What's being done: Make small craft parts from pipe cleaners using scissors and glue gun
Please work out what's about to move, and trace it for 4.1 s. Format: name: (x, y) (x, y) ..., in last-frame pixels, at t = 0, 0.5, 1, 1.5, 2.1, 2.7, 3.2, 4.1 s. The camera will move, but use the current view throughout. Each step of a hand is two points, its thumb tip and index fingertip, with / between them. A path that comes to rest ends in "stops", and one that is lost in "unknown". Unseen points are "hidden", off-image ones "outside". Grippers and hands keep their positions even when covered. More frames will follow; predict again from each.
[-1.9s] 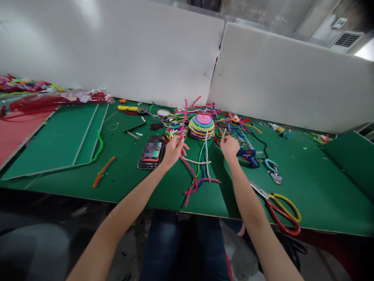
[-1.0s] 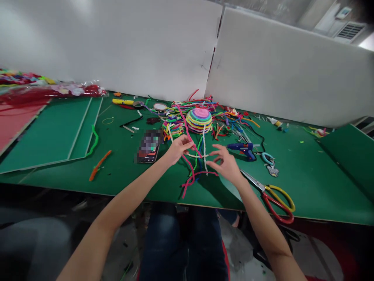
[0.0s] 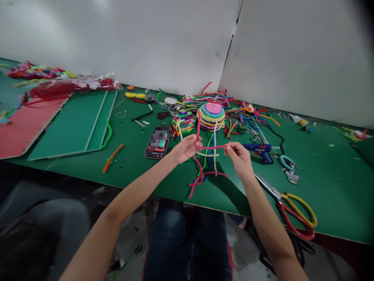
pink pipe cleaner: (200, 147) (214, 157) (215, 157) (211, 144) (193, 130) (195, 144) (198, 141) (161, 117)
tan folded pipe cleaner: (229, 130) (229, 130) (229, 130) (229, 130) (231, 131) (214, 130) (210, 136) (227, 126)
left hand: (198, 135)/(199, 140) (212, 157)/(206, 160) (215, 158)/(211, 162) (208, 149)/(202, 158) (196, 135)/(196, 143) (198, 136)/(198, 145) (198, 140)/(196, 145) (166, 115)/(163, 114)
right hand: (227, 146)/(225, 147) (227, 146)/(228, 149) (227, 146)/(229, 146) (226, 131)/(227, 132) (230, 130)/(234, 133) (208, 144)/(209, 148) (198, 150)/(196, 150) (206, 147)/(207, 146)

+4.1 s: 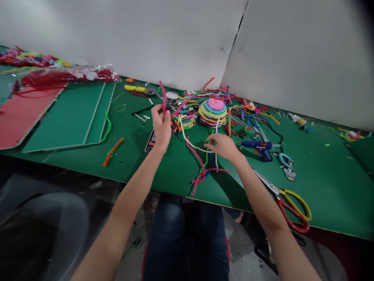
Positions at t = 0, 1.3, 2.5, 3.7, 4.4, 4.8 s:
pink pipe cleaner: (165, 111) (200, 136) stops
cream pipe cleaner: (191, 144) (195, 134) (216, 139) stops
left hand: (170, 110)/(166, 109) (197, 128)/(202, 127) (210, 144)/(213, 149) (209, 141)/(206, 150) (207, 142)/(204, 150) (211, 143)/(209, 151)
right hand: (208, 144)/(209, 143) (216, 150)/(213, 150) (227, 133)/(228, 135) (227, 135)/(228, 136) (226, 135)/(227, 139) (231, 134)/(231, 137)

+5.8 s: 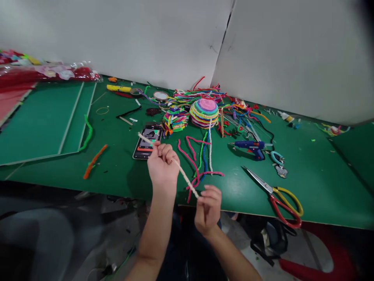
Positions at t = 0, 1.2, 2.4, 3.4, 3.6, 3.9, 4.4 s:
cream pipe cleaner: (175, 161) (188, 143) stops
white pipe cleaner: (210, 147) (222, 140) (210, 146) (220, 146) (221, 143) (225, 141) (227, 142)
left hand: (156, 142)/(156, 144) (210, 135)/(212, 134) (210, 139)/(214, 144) (213, 151)/(209, 158) (214, 150)/(212, 148) (215, 146)/(215, 144) (216, 147)/(212, 147)
right hand: (200, 199)/(198, 199) (222, 144)/(222, 148) (229, 138)/(225, 137) (230, 137)/(226, 139) (236, 135)/(232, 139) (241, 134)/(236, 141) (243, 135)/(238, 142)

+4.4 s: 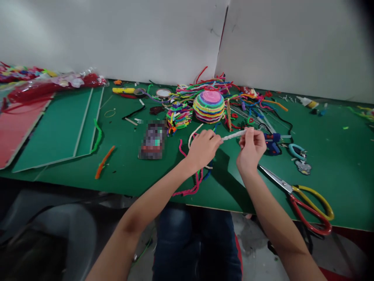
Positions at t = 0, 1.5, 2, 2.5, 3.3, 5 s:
tan folded pipe cleaner: (228, 116) (228, 116) (224, 113) (210, 113) (214, 121) (212, 136)
white pipe cleaner: (233, 136) (208, 123) (201, 119) (207, 115) (211, 123) (211, 147)
bunch of colorful pipe cleaners: (203, 84) (203, 84) (203, 84) (203, 84) (203, 84) (213, 39)
left hand: (221, 142)/(218, 143) (211, 133)/(211, 137) (204, 131)/(204, 129) (209, 135)/(211, 127) (210, 136)/(211, 132) (208, 46)/(208, 41)
right hand: (252, 127)/(247, 135) (228, 115)/(230, 115) (222, 121)/(223, 123) (206, 125)/(210, 126) (214, 125)/(215, 128) (223, 137)/(220, 141)

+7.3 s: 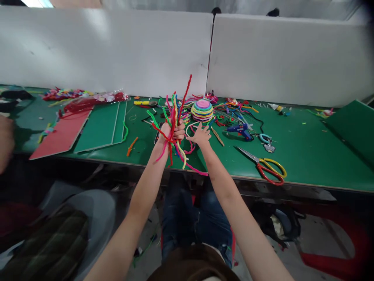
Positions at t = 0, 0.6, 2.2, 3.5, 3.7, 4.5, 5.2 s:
bunch of colorful pipe cleaners: (173, 131) (181, 123) (194, 129) (187, 134) stops
green pipe cleaner: hidden hidden hidden (214, 92) (198, 109) (189, 119) hidden
left hand: (177, 118)/(180, 122) (185, 121)/(187, 123) (200, 127)/(199, 130) (199, 128)/(203, 125) (197, 116)/(201, 113) (190, 111)/(195, 116) (196, 139)/(196, 139)
right hand: (187, 139)/(202, 123) (200, 139)/(198, 134) (243, 117)/(242, 111) (233, 103)/(232, 106) (214, 118)/(214, 123) (207, 128)/(207, 124) (201, 136)/(202, 133)

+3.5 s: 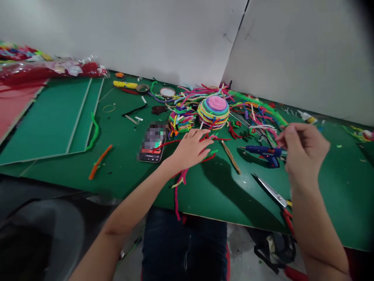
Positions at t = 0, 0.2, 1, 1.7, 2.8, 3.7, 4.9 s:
green pipe cleaner: (261, 105) (216, 130) (196, 143) hidden (182, 168) stops
pink pipe cleaner: hidden hidden hidden hidden (201, 145) (184, 121) (213, 136)
left hand: (208, 149)/(214, 144) (209, 137)/(217, 130) (199, 125)/(206, 132) (200, 161)/(200, 159) (195, 144)/(190, 145) (196, 126)/(195, 130) (209, 141)/(206, 148)
right hand: (284, 128)/(279, 130) (239, 146)/(236, 151) (222, 154)/(221, 144) (210, 165)/(211, 157) (202, 174)/(204, 168) (199, 159)/(193, 154) (223, 127)/(219, 129)

